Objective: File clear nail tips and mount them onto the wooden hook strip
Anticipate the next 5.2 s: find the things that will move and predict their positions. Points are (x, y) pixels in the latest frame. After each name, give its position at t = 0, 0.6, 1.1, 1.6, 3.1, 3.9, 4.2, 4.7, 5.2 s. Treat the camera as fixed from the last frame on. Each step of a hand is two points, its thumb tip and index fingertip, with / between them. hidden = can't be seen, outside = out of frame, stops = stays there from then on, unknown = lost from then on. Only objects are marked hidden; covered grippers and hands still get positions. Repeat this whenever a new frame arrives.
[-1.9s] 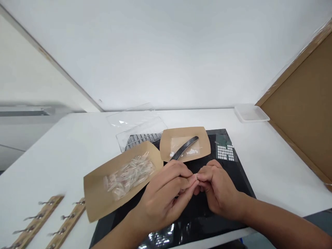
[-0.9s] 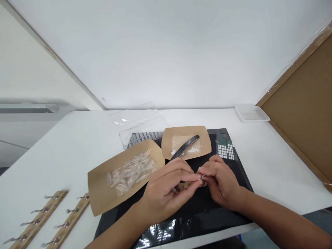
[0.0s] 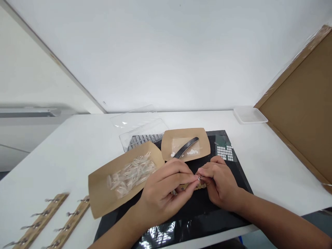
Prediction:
clear nail tip: (199, 177) (198, 180) (196, 174) (194, 172) (195, 173) (196, 174) stops
left hand: (195, 179)/(201, 183) (194, 184)/(199, 187) (193, 176)/(201, 177) (192, 176)/(196, 175) (193, 176)/(197, 177) (194, 176)/(198, 176) (196, 174)/(198, 177) (194, 177)/(197, 181) (195, 178)/(196, 182)
right hand: (205, 174)/(199, 178) (204, 178)/(198, 182) (200, 180)/(198, 187) (197, 176)/(198, 182) (198, 178)/(201, 182) (198, 180)/(200, 183) (197, 180)/(202, 184) (199, 185)/(204, 186) (197, 186)/(203, 186)

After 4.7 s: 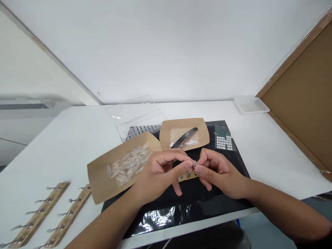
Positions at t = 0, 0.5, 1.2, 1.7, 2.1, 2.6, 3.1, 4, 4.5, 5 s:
clear nail tip: (193, 163) (194, 163) (192, 161) (191, 161) (186, 154) (190, 158) (193, 163) (195, 165) stops
small metal nail tip holder: (195, 165) (194, 166) (198, 161) (197, 166) (208, 155) (220, 144) (229, 135) stops
left hand: (191, 163)/(195, 168) (192, 165)/(194, 169) (192, 161)/(192, 167) (193, 161)/(191, 167) (187, 155)/(186, 160) (189, 159)/(189, 163) (191, 164)/(191, 170) (190, 166)/(193, 168) (188, 165)/(196, 163) (192, 167)/(198, 166)
right hand: (196, 171)/(202, 173) (194, 172)/(201, 172) (197, 166)/(196, 164) (196, 166)/(193, 168) (217, 135)/(213, 135) (209, 142)/(206, 141) (195, 166)/(195, 164) (196, 167)/(197, 167) (199, 161)/(200, 165) (196, 166)/(199, 169)

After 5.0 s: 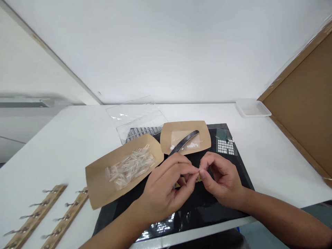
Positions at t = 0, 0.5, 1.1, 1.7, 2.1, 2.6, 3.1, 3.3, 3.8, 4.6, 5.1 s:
clear nail tip: (199, 170) (197, 179) hidden hidden hidden hidden (198, 182) (199, 179) (201, 178) stops
left hand: (194, 173)/(201, 173) (192, 181)/(195, 183) (191, 185)/(192, 189) (192, 184)/(194, 189) (190, 182)/(193, 190) (191, 183)/(193, 193) (192, 181)/(188, 197) (193, 179)/(197, 185) (194, 177)/(197, 177) stops
right hand: (198, 173)/(201, 176) (197, 184)/(200, 183) (196, 187)/(201, 187) (197, 187)/(203, 187) (196, 188)/(202, 187) (196, 190)/(201, 188) (198, 184)/(201, 184) (200, 183)/(201, 182) (199, 182)/(202, 182) stops

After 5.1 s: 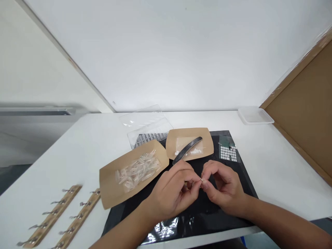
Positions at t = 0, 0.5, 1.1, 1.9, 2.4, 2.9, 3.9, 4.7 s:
clear nail tip: (202, 181) (200, 183) (199, 188) (200, 189) (201, 190) (203, 191) (205, 190) (202, 188)
left hand: (198, 180)/(200, 183) (196, 183)/(199, 187) (195, 186)/(196, 194) (196, 186)/(198, 195) (197, 187)/(197, 197) (199, 188)/(198, 196) (199, 186)/(202, 190) (197, 185)/(200, 191)
right hand: (201, 184)/(204, 185) (200, 188)/(203, 188) (199, 191)/(199, 188) (199, 190)/(199, 188) (198, 191)/(201, 189) (200, 191)/(202, 191) (204, 189)/(206, 193) (201, 192)/(201, 186)

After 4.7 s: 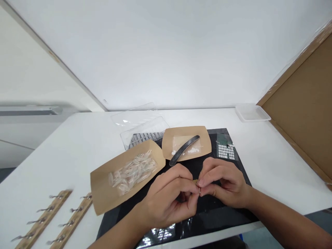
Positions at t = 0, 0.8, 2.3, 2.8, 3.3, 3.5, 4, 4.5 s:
clear nail tip: (200, 190) (200, 195) (198, 184) (200, 183) (186, 164) (183, 163) (182, 159) (181, 156)
left hand: (195, 186)/(197, 193) (198, 192)/(200, 199) (196, 183)/(195, 185) (195, 184)/(198, 186) (184, 167)/(185, 169) (181, 166)/(182, 169) (179, 163)/(179, 164) (178, 158)/(177, 159)
right hand: (199, 194)/(198, 188) (202, 198)/(207, 201) (199, 187)/(199, 185) (200, 184)/(201, 184) (219, 140)/(220, 142) (222, 139)/(224, 141) (222, 145)/(226, 142) (229, 145)/(227, 146)

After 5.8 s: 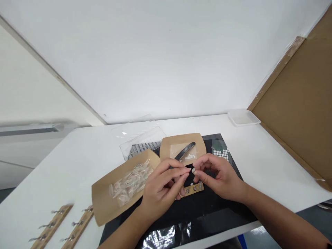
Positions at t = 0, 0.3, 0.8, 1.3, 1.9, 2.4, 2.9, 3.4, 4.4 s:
small metal nail tip holder: (193, 170) (193, 170) (195, 169) (193, 187) (194, 187) (188, 177) (197, 166) (199, 166) (198, 171)
left hand: (184, 176)/(192, 172) (184, 177)/(192, 173) (183, 176)/(189, 174) (188, 184)/(193, 169) (191, 193)/(188, 173) (193, 182)/(190, 169) (183, 174)/(192, 170) (186, 177)/(195, 172) (190, 177)/(196, 175)
right hand: (195, 174)/(194, 168) (197, 172)/(196, 175) (199, 170)/(196, 170) (193, 193)/(198, 174) (196, 189)/(203, 177) (190, 177)/(190, 174) (200, 166)/(198, 167) (202, 167)/(204, 171) (201, 168)/(207, 176)

